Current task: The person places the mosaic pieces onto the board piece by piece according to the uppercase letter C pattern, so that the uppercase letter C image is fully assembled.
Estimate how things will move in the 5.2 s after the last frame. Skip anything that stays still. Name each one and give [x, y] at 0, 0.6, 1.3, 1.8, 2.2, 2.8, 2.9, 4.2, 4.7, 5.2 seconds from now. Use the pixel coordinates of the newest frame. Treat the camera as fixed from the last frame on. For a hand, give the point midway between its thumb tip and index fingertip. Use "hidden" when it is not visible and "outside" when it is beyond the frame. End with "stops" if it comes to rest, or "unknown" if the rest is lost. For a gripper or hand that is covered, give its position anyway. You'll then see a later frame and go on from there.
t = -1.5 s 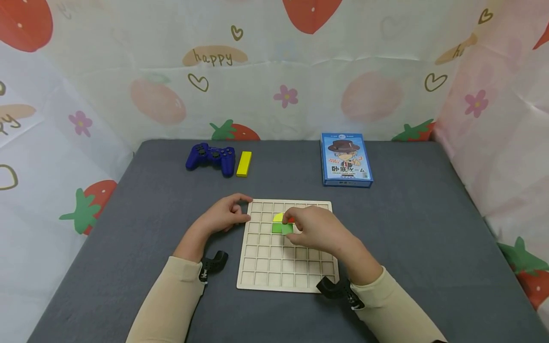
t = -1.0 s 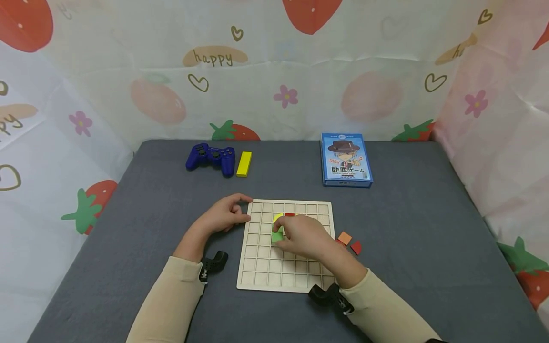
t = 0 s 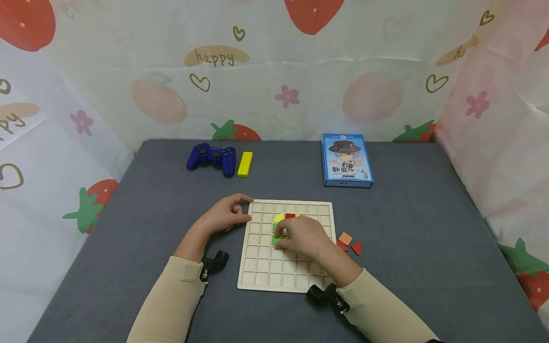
red quarter-circle tile: [341, 246] [341, 246] [341, 246] [341, 241] [340, 238] [345, 239] [346, 239] [341, 197] [312, 208] [285, 238]
right hand: [272, 238] [295, 206] [331, 231] [332, 238] [334, 234] [337, 235] [338, 236] [334, 199] [307, 211] [280, 236]

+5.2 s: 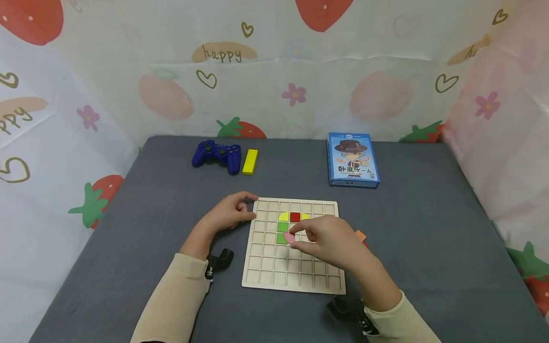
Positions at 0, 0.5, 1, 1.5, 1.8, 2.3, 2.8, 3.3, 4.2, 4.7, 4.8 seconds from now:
red quarter-circle tile: [290, 237] [282, 251] stops
orange square tile: [361, 235] [361, 235] [361, 235] [361, 235] [361, 235] [360, 235] [359, 235] [358, 234] [354, 224] [340, 225] [335, 227]
right hand: [285, 235] [278, 248] [278, 249] [281, 243] [297, 237] [334, 230] [358, 236] [355, 232] [349, 224] [336, 226] [332, 228]

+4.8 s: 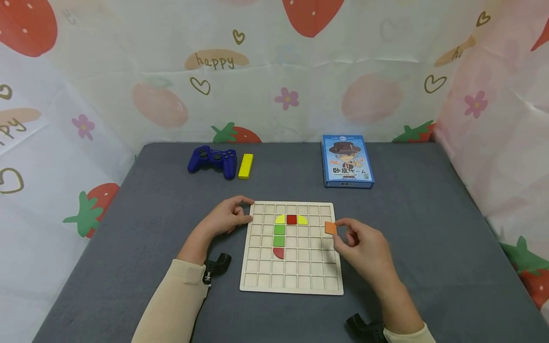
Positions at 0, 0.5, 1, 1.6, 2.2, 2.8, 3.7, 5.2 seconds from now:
orange square tile: [330, 228] [310, 241] [294, 252] stops
red quarter-circle tile: [362, 248] [362, 248] [362, 248] [362, 248] [362, 248] [363, 249] [364, 250] [360, 229]
right hand: [328, 229] [309, 239] [295, 248] [289, 250] [298, 244] [330, 240] [350, 245] [344, 225]

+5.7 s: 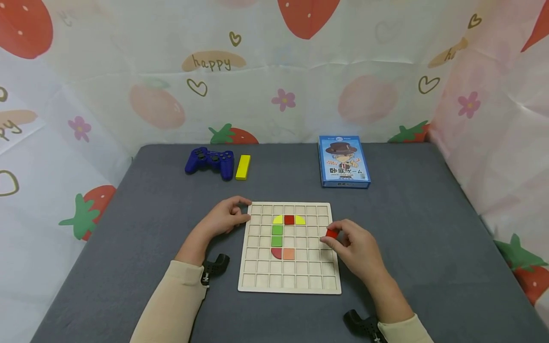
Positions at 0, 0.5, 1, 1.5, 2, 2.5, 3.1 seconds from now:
red quarter-circle tile: [332, 234] [320, 239] [304, 252] stops
right hand: [318, 232] [307, 238] [293, 249] [292, 252] [292, 248] [294, 247] [316, 184]

